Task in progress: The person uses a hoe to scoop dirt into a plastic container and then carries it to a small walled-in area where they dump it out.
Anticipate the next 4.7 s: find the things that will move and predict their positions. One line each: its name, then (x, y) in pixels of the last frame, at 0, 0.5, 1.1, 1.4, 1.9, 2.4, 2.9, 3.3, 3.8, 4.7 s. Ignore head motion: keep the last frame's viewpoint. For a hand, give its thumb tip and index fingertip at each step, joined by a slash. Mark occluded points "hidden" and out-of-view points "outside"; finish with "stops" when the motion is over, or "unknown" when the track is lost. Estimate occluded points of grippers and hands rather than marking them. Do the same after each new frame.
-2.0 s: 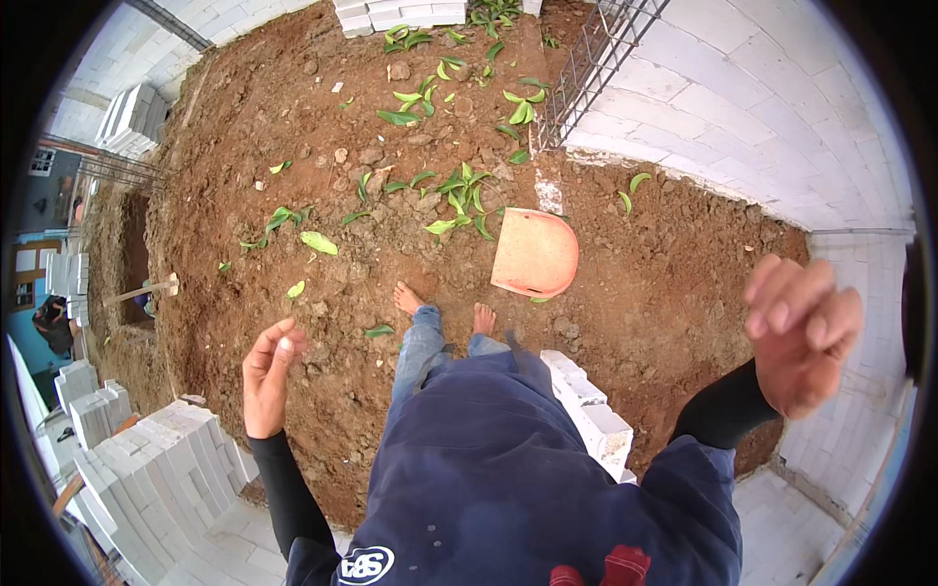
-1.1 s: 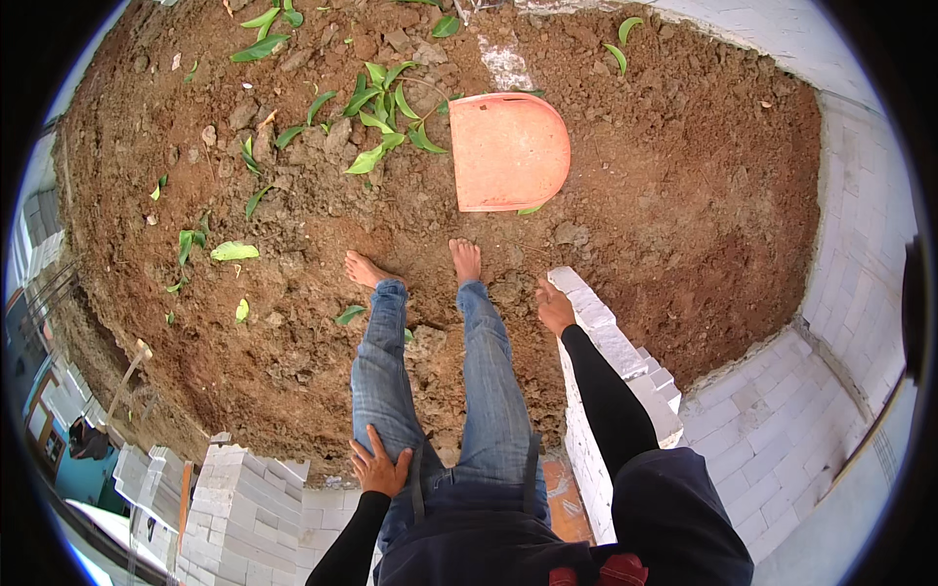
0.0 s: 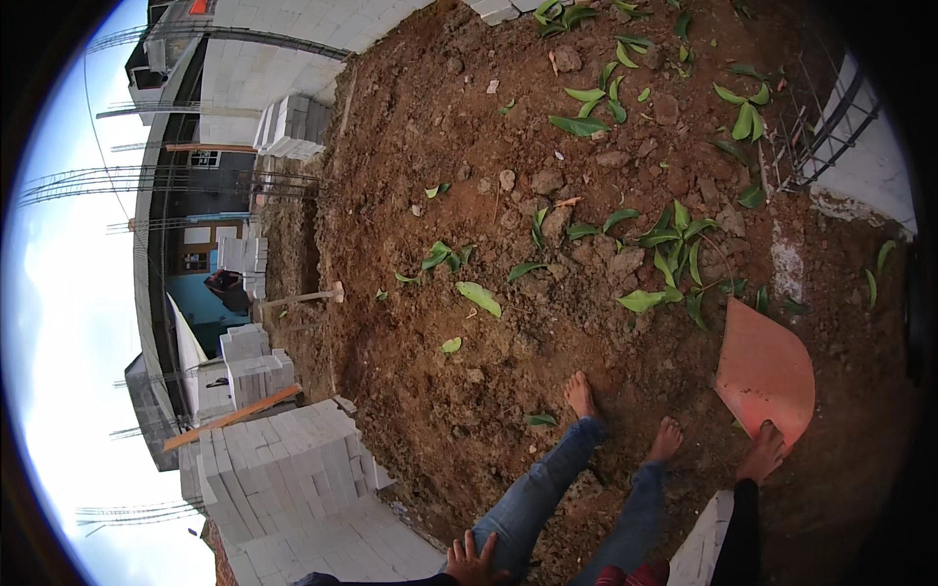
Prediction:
orange plastic dirt scoop: (765, 375) (618, 433) (426, 366) (422, 447) (456, 532) (445, 502) (364, 450) (361, 422) (333, 388) (348, 321)
left hand: (510, 574)/(492, 536) (533, 485)/(531, 476) (434, 481)/(449, 469) (430, 499)/(442, 494) (464, 556)/(477, 547) (439, 530)/(462, 523) (357, 480)/(374, 469) (348, 444)/(362, 434) (317, 401)/(329, 393) (327, 310)/(339, 298)
right hand: (759, 438)/(770, 424) (659, 526)/(696, 490) (385, 432)/(432, 382) (651, 372)/(679, 352) (537, 363)/(555, 358) (442, 263)/(457, 260) (352, 206)/(363, 203) (349, 215)/(359, 212) (315, 210)/(322, 210) (271, 210)/(274, 210)

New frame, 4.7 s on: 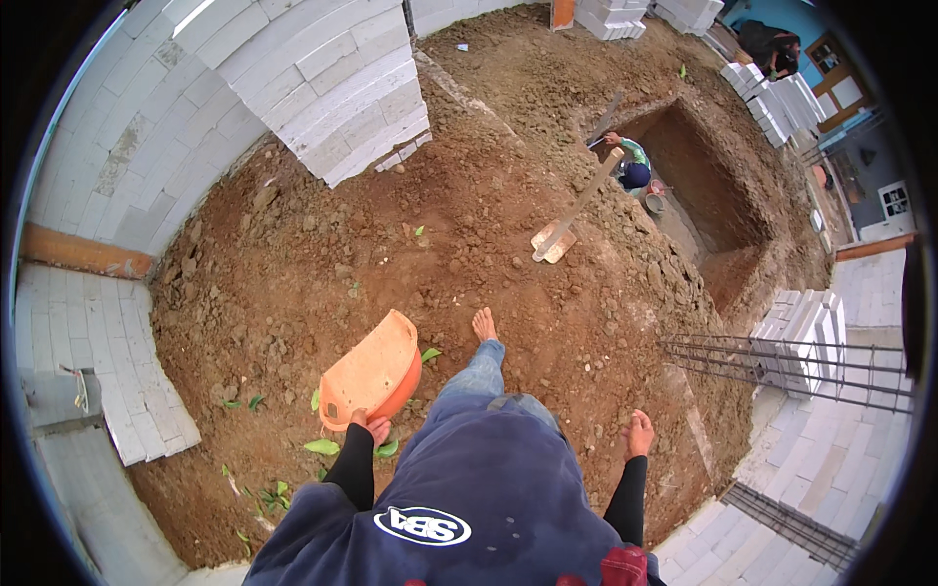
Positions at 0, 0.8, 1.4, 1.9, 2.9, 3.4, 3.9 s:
orange plastic dirt scoop: (371, 374) (412, 405) (473, 453) (486, 325) (538, 240) stops
hoe with wooden handle: (576, 209) (576, 209) (577, 216) (583, 238) (650, 237) (612, 180) (576, 174)
left hand: (360, 406)/(373, 413) (436, 428)/(450, 426) (515, 459)/(529, 448) (509, 321)/(523, 320) (465, 285)/(465, 302) (475, 248)/(475, 266) (568, 212)/(564, 231)
right hand: (635, 415)/(634, 411) (642, 243)/(644, 227) (623, 186)/(614, 167) (636, 234)/(636, 222) (676, 270)/(682, 282) (657, 223)/(662, 232) (610, 201)/(619, 203)

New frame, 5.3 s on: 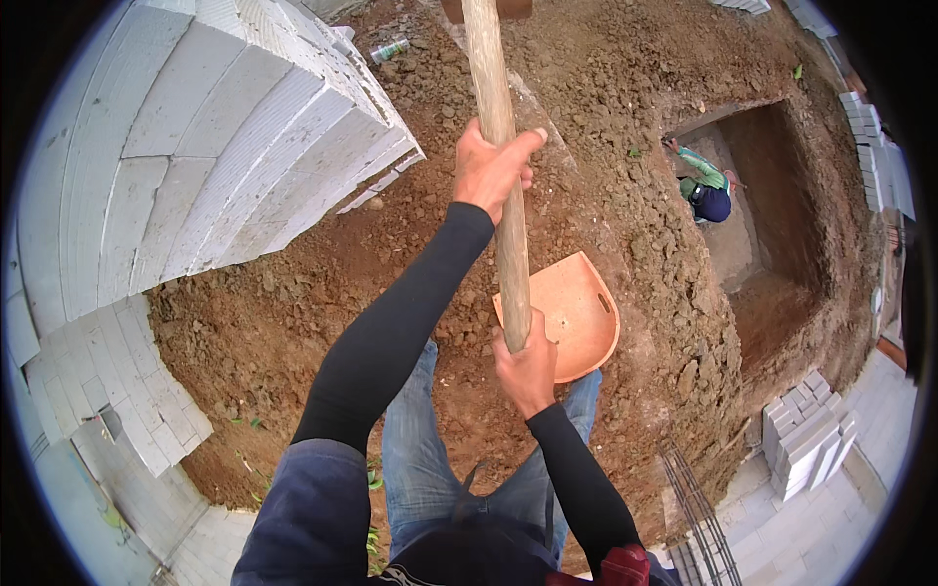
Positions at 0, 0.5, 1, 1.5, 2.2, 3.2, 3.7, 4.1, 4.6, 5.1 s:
hoe with wooden handle: (495, 125) (467, 257) (517, 311) (458, 141) (503, 342) (445, 284) (513, 382) (529, 198) (492, 289) (568, 393)
left hand: (541, 134)/(513, 129) (483, 263)/(474, 268) (555, 354)/(541, 353) (466, 150)/(445, 139) (534, 373)/(506, 369) (450, 289)/(425, 277) (549, 407)/(536, 408) (541, 208)/(529, 206) (505, 319)/(493, 318) (617, 424)/(612, 427)
right hand: (500, 331)/(520, 309) (474, 382)/(489, 380) (558, 473)/(569, 459) (465, 238)/(480, 228) (559, 490)/(574, 475) (440, 395)/(444, 401) (590, 513)/(594, 498) (535, 318)/(551, 310) (498, 417)/(514, 406) (656, 496)/(662, 481)

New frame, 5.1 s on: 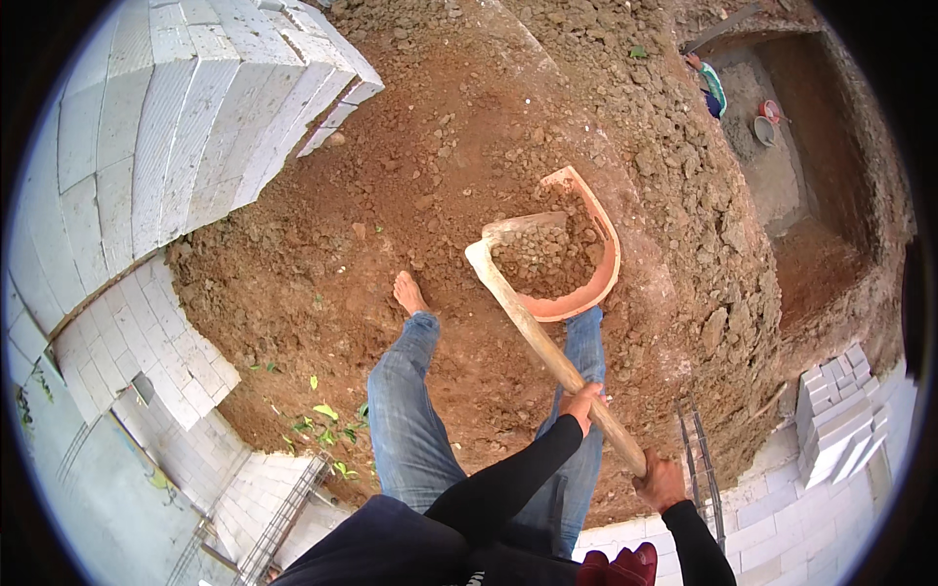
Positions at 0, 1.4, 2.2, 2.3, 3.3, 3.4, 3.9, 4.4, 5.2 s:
hoe with wooden handle: (539, 340) (451, 325) (363, 295) (379, 300) (526, 360) (521, 356) (358, 344) (443, 349) (451, 377)
left hand: (600, 383)/(595, 385) (467, 314)/(469, 316) (371, 294)/(369, 301) (385, 300)/(383, 307) (548, 360)/(549, 363) (548, 364)/(548, 365) (370, 338)/(371, 341) (456, 352)/(452, 357) (465, 359)/(470, 360)
right hand: (638, 481)/(648, 463) (548, 471)/(555, 454) (425, 404)/(437, 389) (428, 411)/(440, 398) (667, 481)/(674, 457) (673, 470)/(679, 447) (422, 417)/(434, 398) (476, 440)/(494, 428) (479, 478)/(502, 460)

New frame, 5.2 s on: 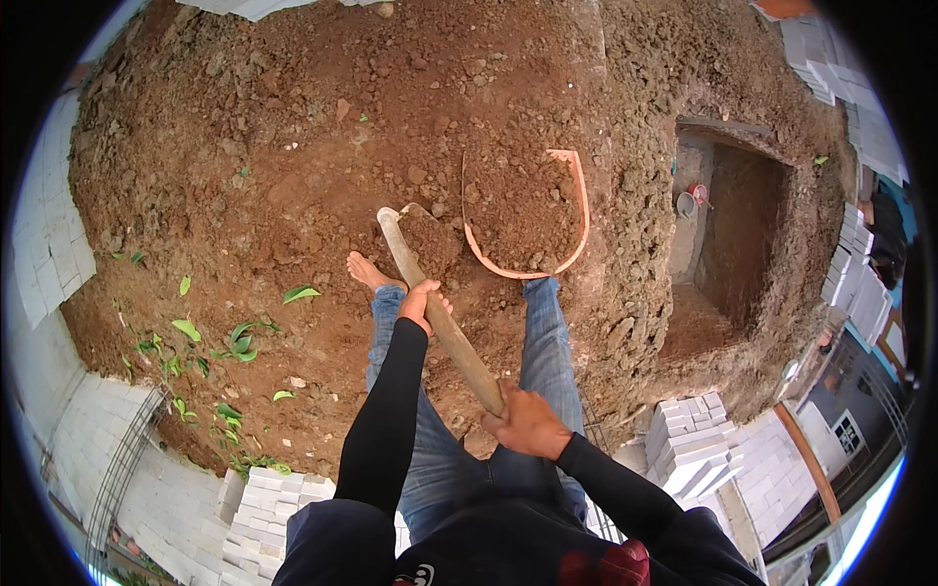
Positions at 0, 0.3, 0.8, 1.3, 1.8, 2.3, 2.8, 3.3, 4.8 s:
orange plastic dirt scoop: (525, 209) (525, 209) (525, 209) (525, 209) (525, 209) (525, 209) (525, 209) (527, 209) (554, 349)
hoe with wooden handle: (427, 296) (511, 314) (423, 289) (287, 247) (299, 239) stops
left hand: (444, 280)/(443, 285) (518, 298)/(514, 304) (422, 276)/(422, 279) (298, 313)/(280, 293) (303, 296)/(294, 291) (310, 355)/(327, 360) (442, 233)/(436, 248) (445, 214)/(433, 219) (410, 336)/(422, 320)
right hand: (491, 415)/(510, 396) (647, 447)/(652, 424) (562, 416)/(573, 396) (520, 340)/(533, 316) (632, 333)/(633, 331) (621, 339)/(618, 341) (609, 234)/(605, 243) (593, 202)/(594, 213) (692, 321)/(680, 350)

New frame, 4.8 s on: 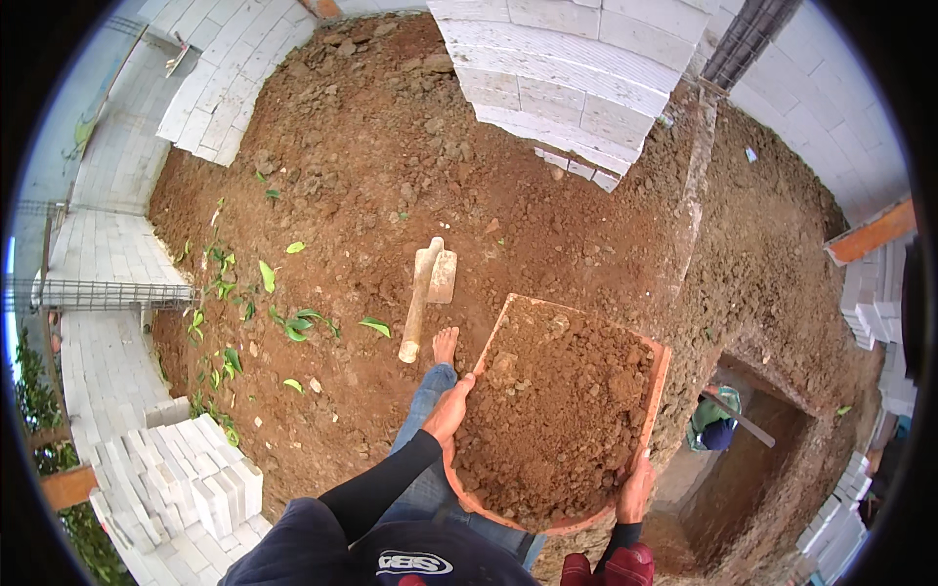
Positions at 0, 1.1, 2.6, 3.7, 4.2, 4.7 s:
orange plastic dirt scoop: (553, 415) (265, 446) (133, 252) (125, 211) (125, 203) (133, 176)
left hand: (468, 373)/(472, 376) (255, 480)/(281, 479) (131, 292)/(148, 298) (122, 245)/(132, 247) (121, 235)/(129, 234) (129, 203)/(135, 203)
right hand: (645, 447)/(630, 470) (275, 378)/(304, 391) (142, 205)/(149, 207) (130, 184)/(138, 184) (131, 181)/(135, 182) (140, 156)/(144, 158)

